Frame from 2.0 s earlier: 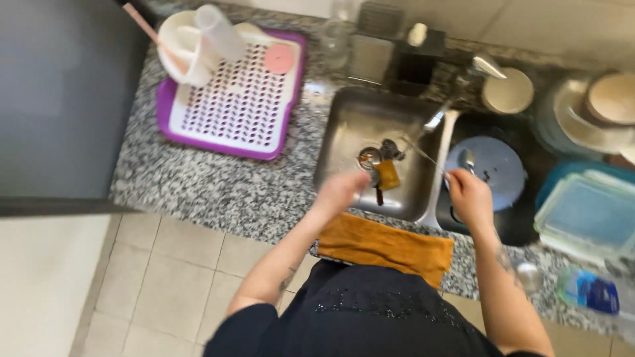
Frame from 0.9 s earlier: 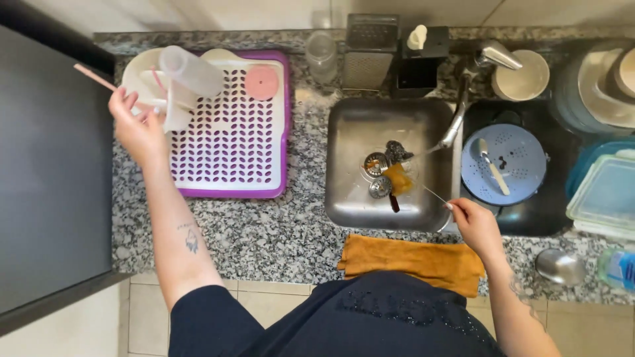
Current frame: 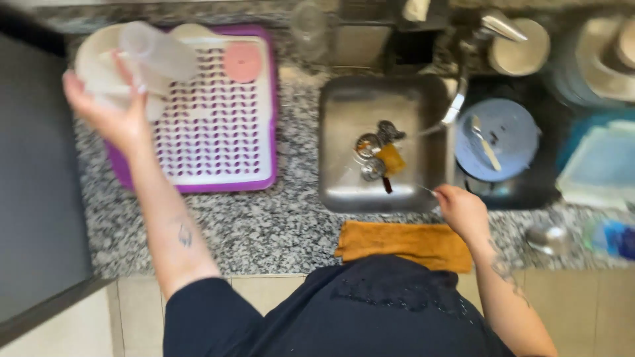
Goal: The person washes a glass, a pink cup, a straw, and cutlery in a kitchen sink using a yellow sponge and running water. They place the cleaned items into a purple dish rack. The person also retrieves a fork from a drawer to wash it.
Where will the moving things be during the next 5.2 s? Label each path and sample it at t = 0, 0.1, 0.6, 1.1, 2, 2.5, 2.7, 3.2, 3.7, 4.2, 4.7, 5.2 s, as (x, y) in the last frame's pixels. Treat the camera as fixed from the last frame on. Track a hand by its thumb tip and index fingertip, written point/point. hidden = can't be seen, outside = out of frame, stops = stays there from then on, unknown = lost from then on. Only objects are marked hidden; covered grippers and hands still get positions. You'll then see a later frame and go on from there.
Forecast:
yellow sponge: (391, 159) (391, 159) (391, 159) (391, 159) (391, 159) (391, 157) (390, 143) (414, 39) (370, 120) (419, 108) (422, 126) (436, 121)
thin wire straw brush: (427, 189) (427, 185) (441, 215) (423, 209) (285, 145) (175, 93) (175, 93) (175, 93) (175, 93) hidden hidden hidden
dark-handled fork: (386, 181) (386, 181) (386, 181) (386, 181) (386, 181) (386, 181) (386, 181) (386, 181) (386, 181) (386, 181) (377, 158) (421, 166)
left hand: (139, 81)/(69, 79) (165, 115)/(103, 105) (322, 194)/(315, 183) (392, 206)/(395, 185) (128, 82)/(44, 73) (332, 187)/(330, 173) (368, 123)/(372, 111) (403, 15)/(410, 16) (412, 42)/(442, 19) (386, 162)/(382, 157) (376, 160)/(366, 151) (418, 172)/(411, 172)
right hand: (438, 195)/(437, 197) (439, 196)/(438, 193) (447, 226)/(449, 224) (446, 229)/(442, 221) (433, 190)/(431, 179) (384, 165)/(393, 162) (393, 150)/(400, 140) (425, 25)/(429, 27) (371, 110)/(379, 89) (416, 108)/(416, 104) (422, 119)/(418, 114) (414, 125)/(411, 132)

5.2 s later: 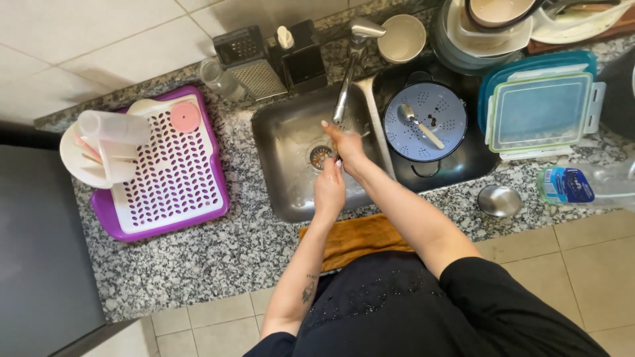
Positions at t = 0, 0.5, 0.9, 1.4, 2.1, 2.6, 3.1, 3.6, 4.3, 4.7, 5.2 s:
yellow sponge: (354, 119) (364, 111) (357, 132) (348, 161) (332, 119) (354, 120) (352, 150) (349, 180) (364, 182) stops
dark-handled fork: (336, 159) (350, 151) (337, 140) (304, 152) (312, 159) (325, 165) (324, 146) (322, 127) (337, 136) (323, 133) (334, 131)
cream-handled spoon: (423, 127) (423, 127) (417, 122) (322, 151) (322, 147) (324, 166) (326, 157) (328, 148) (346, 149) (332, 140) (341, 136)
left hand: (337, 165)/(336, 167) (342, 170)/(342, 171) (351, 140)/(350, 139) (321, 145)/(318, 145) (324, 161)/(320, 158) (324, 150)/(329, 155) (351, 119)/(358, 121) (328, 129)/(331, 129) (352, 141)/(351, 142) (340, 142)/(340, 138) (348, 138)/(347, 135)
right hand: (324, 126)/(328, 132) (350, 102)/(362, 112) (425, 139)/(431, 134) (336, 144)/(337, 146) (323, 108)/(327, 131) (355, 99)/(350, 104) (343, 144)/(351, 117) (345, 166)/(346, 165) (338, 130)/(342, 124) (317, 133)/(315, 123) (344, 133)/(343, 128)

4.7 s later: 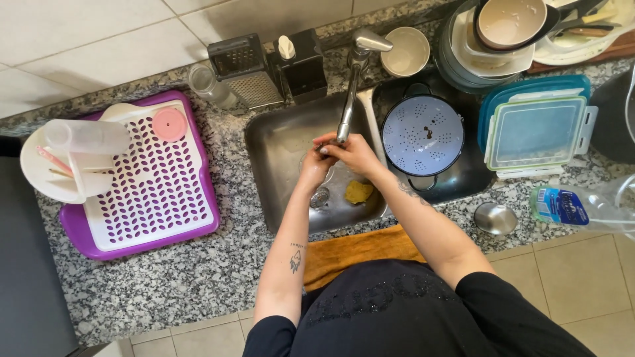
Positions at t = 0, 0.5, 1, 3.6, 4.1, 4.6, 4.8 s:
dark-handled fork: (325, 151) (335, 148) (338, 149) hidden hidden hidden (24, 193)
large black-handled knife: hidden (572, 0) (572, 0) outside outside outside (459, 177)
right hand: (319, 150)/(316, 140) (345, 149)/(345, 143) (338, 155)/(341, 136) outside outside outside (494, 205)/(495, 179)

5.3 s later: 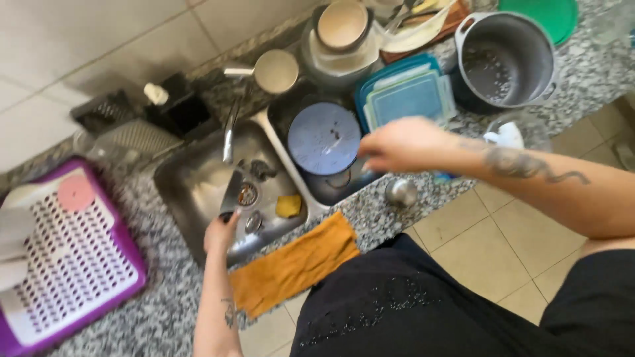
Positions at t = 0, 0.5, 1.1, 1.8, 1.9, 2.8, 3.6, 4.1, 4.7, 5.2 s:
yellow sponge: (289, 205) (289, 205) (289, 205) (289, 205) (289, 205) (279, 213) (238, 179) (245, 186) (247, 182) (248, 179)
large black-handled knife: (231, 196) (248, 192) (248, 180) (249, 168) (246, 170) (210, 202) stops
bunch of assorted cutlery: (409, 14) (409, 11) (404, 31) outside outside (235, 208) (219, 200) (216, 210) (226, 203) (220, 198)
left hand: (241, 211)/(231, 225) (245, 227)/(233, 219) (242, 221)/(237, 219) (248, 211)/(246, 209) (248, 208)/(245, 206) (236, 199)/(235, 201) (208, 205)/(208, 206) (240, 208)/(237, 214) (235, 216)/(235, 215) (218, 213)/(212, 213)
right hand: (367, 167)/(365, 156) (420, 13)/outside (420, 20)/(408, 17) outside outside (274, 212)/(275, 203) (233, 174)/(233, 165) (232, 166)/(236, 177) (235, 147)/(243, 159) (242, 167)/(235, 164)

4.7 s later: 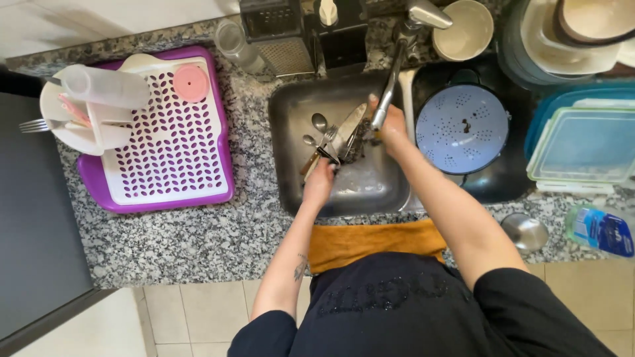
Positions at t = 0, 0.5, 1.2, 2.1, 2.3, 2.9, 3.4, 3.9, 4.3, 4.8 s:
yellow sponge: (362, 140) (364, 134) (361, 127) (364, 133) (367, 137) (382, 167) (410, 77) (335, 54) (311, 140) (361, 124)
bunch of assorted cutlery: (322, 147) (315, 136) (338, 151) (338, 148) (337, 148) (341, 140) (319, 95) (343, 15) (289, 66) (321, 143)
left hand: (331, 167)/(329, 164) (309, 153)/(304, 151) (355, 161)/(353, 157) (362, 153)/(358, 149) (358, 153)/(354, 150) (367, 127)/(374, 127) (333, 105)/(327, 113) (313, 40)/(332, 8) (296, 75)/(287, 60) (319, 158)/(310, 156)
right hand: (371, 97)/(372, 114) (368, 123)/(356, 113) (356, 103)/(356, 122) (360, 119)/(357, 128) (357, 127)/(356, 130) (376, 175)/(375, 158) (413, 89)/(424, 47) (338, 28)/(342, 36) (307, 135)/(303, 117) (359, 120)/(360, 123)

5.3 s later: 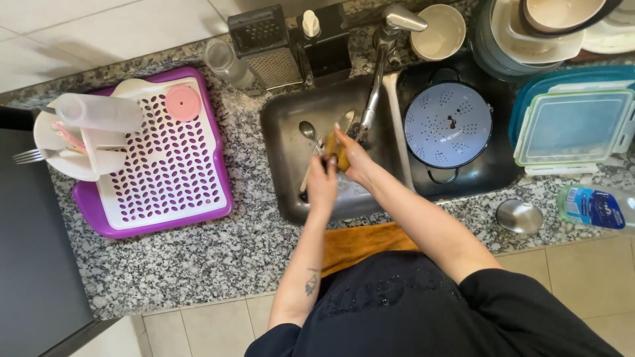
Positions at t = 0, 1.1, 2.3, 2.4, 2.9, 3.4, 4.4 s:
yellow sponge: (336, 152) (349, 133) (354, 140) (346, 141) (348, 135) (351, 129) hidden
bunch of assorted cutlery: (321, 155) (345, 164) (301, 131) (310, 140) (336, 153) (335, 152) (345, 152)
left hand: (332, 161)/(325, 159) (351, 176)/(344, 173) (309, 147)/(297, 141) (317, 151)/(313, 154) (335, 167)/(329, 163) (341, 164)/(338, 163) (343, 167)/(342, 163)
right hand: (334, 127)/(328, 134) (335, 126)/(350, 125) (359, 125)/(347, 125) (352, 128)/(342, 130) (332, 122)/(345, 137) (345, 111)/(348, 130) (351, 111)/(353, 127)

